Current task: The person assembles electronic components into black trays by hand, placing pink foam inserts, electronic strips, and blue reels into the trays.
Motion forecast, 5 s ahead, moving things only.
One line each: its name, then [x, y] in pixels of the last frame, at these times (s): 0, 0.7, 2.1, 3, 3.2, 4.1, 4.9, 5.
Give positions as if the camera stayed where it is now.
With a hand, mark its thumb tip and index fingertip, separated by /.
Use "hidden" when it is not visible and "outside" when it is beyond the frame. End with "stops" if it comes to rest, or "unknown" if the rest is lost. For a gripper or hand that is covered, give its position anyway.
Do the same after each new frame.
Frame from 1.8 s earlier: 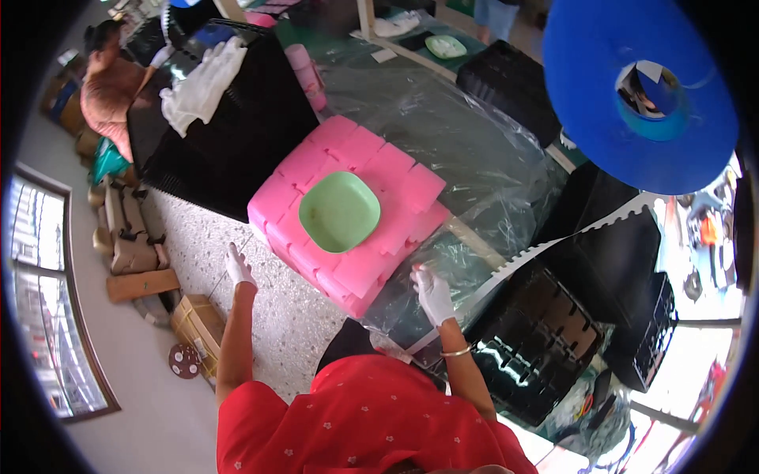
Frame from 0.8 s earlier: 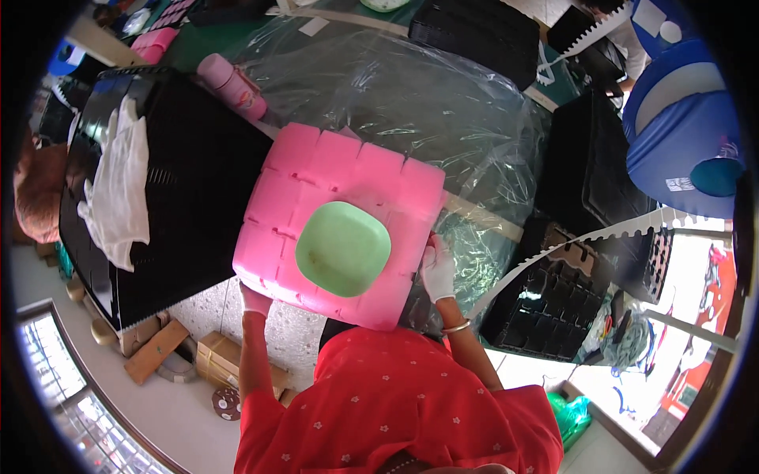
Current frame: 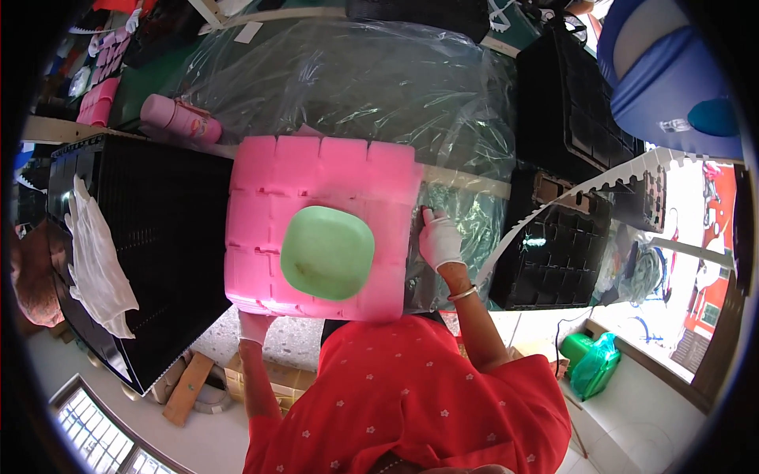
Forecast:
left hand: [244, 295]/[259, 284] [223, 291]/[221, 283] [261, 259]/[228, 240] [262, 256]/[228, 238] [262, 255]/[229, 237] [257, 245]/[229, 229] [248, 237]/[222, 222] [241, 238]/[222, 219]
right hand: [426, 226]/[426, 214] [410, 220]/[408, 203] [426, 107]/[441, 88] [421, 111]/[437, 93] [422, 108]/[439, 89] [400, 121]/[415, 110] [418, 143]/[428, 134] [423, 128]/[435, 121]

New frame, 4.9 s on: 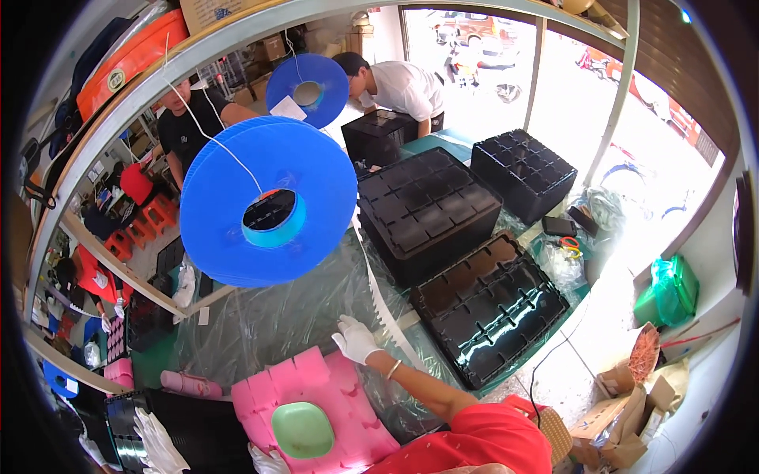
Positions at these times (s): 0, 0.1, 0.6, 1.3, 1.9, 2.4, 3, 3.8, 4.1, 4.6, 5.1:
right hand: [333, 335]/[340, 324] [329, 325]/[338, 313] [327, 309]/[336, 297] [334, 316]/[343, 304] [333, 315]/[342, 304] [332, 318]/[340, 305] [331, 321]/[338, 309] [330, 341]/[335, 333] [335, 349]/[339, 341] [344, 361]/[347, 351] [350, 375]/[353, 367]

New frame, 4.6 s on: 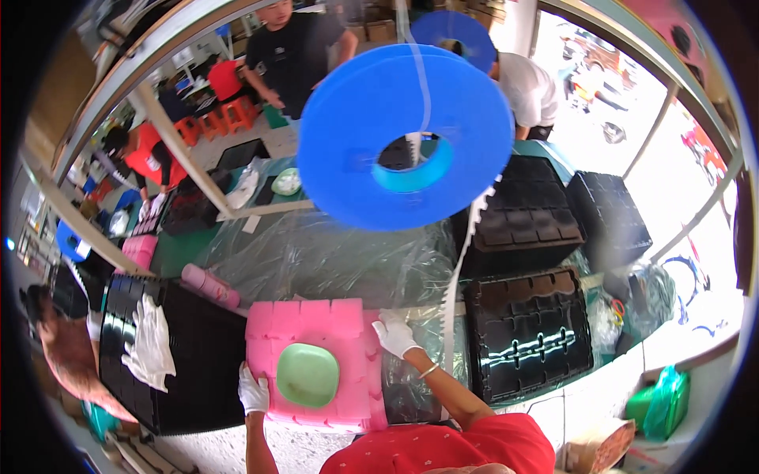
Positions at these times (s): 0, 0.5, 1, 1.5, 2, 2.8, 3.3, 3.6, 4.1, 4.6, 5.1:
right hand: [373, 323]/[379, 314] [372, 339]/[378, 331] [373, 340]/[377, 336] [375, 342]/[379, 339] [372, 332]/[378, 325] [369, 265]/[376, 246] [376, 271]/[380, 252] stops

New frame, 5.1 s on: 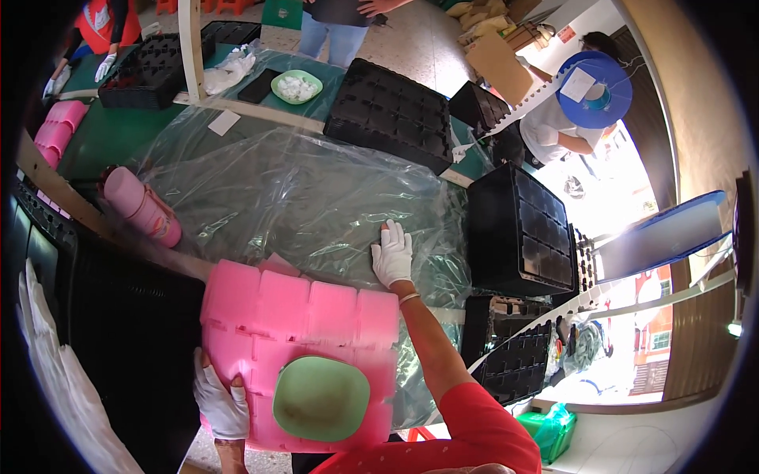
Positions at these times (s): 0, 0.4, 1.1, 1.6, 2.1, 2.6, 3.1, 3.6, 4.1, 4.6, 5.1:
pink slotted foam sheet: [300, 347] [300, 347] [300, 347] [300, 347] [300, 347] [300, 347] [300, 347] [300, 347] [300, 347] [300, 347] [307, 368]
green plastic dish: [321, 399] [321, 399] [321, 399] [321, 399] [321, 399] [321, 399] [321, 399] [321, 399] [321, 399] [305, 388] [272, 376]
left hand: [238, 377]/[201, 351] [238, 375]/[200, 347] [235, 373]/[204, 345] [214, 407]/[186, 386] [359, 427]/[314, 398] [389, 426]/[337, 400] [459, 385]/[447, 365] [451, 390]/[431, 375] [270, 408]/[235, 405] [265, 403]/[258, 395] [247, 400]/[244, 391]
right hand: [373, 246]/[384, 228] [373, 244]/[384, 225] [396, 249]/[407, 237] [405, 371]/[403, 361] [503, 404]/[485, 403] [475, 428]/[461, 425] [514, 399]/[502, 399] [506, 395]/[495, 391] [385, 377]/[383, 362] [376, 367]/[381, 367] [362, 367]/[355, 360]

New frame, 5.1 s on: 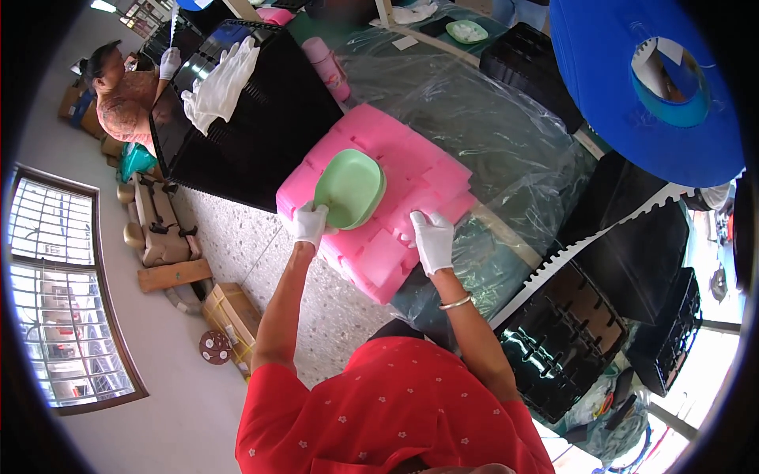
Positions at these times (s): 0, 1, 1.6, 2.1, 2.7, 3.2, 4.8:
pink slotted foam sheet: [377, 198] [552, 336] [572, 363] [546, 346] stops
left hand: [322, 205]/[326, 203] [450, 272]/[446, 236] [522, 349]/[521, 346] [508, 311]/[504, 310] [511, 305]/[510, 303] [514, 306]/[511, 303] [508, 308]/[504, 302]
right hand: [412, 211]/[413, 211] [561, 402]/[580, 356] [592, 403]/[587, 396] [575, 372]/[572, 368] [578, 368]/[575, 365] [581, 367]/[578, 363] [580, 376]/[588, 370]

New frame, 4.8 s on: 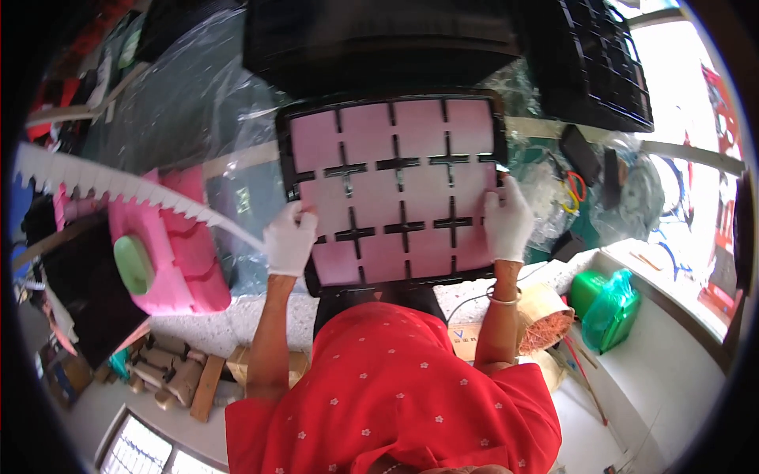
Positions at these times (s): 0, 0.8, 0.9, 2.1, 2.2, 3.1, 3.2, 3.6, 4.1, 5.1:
right hand: [496, 193]/[502, 176] [503, 190]/[509, 173] [503, 190]/[509, 173] [503, 192]/[510, 175] [503, 192]/[510, 175] [497, 191]/[507, 175] [498, 190]/[508, 174] [491, 189]/[502, 174] [523, 194]/[534, 181] [471, 234]/[515, 200]

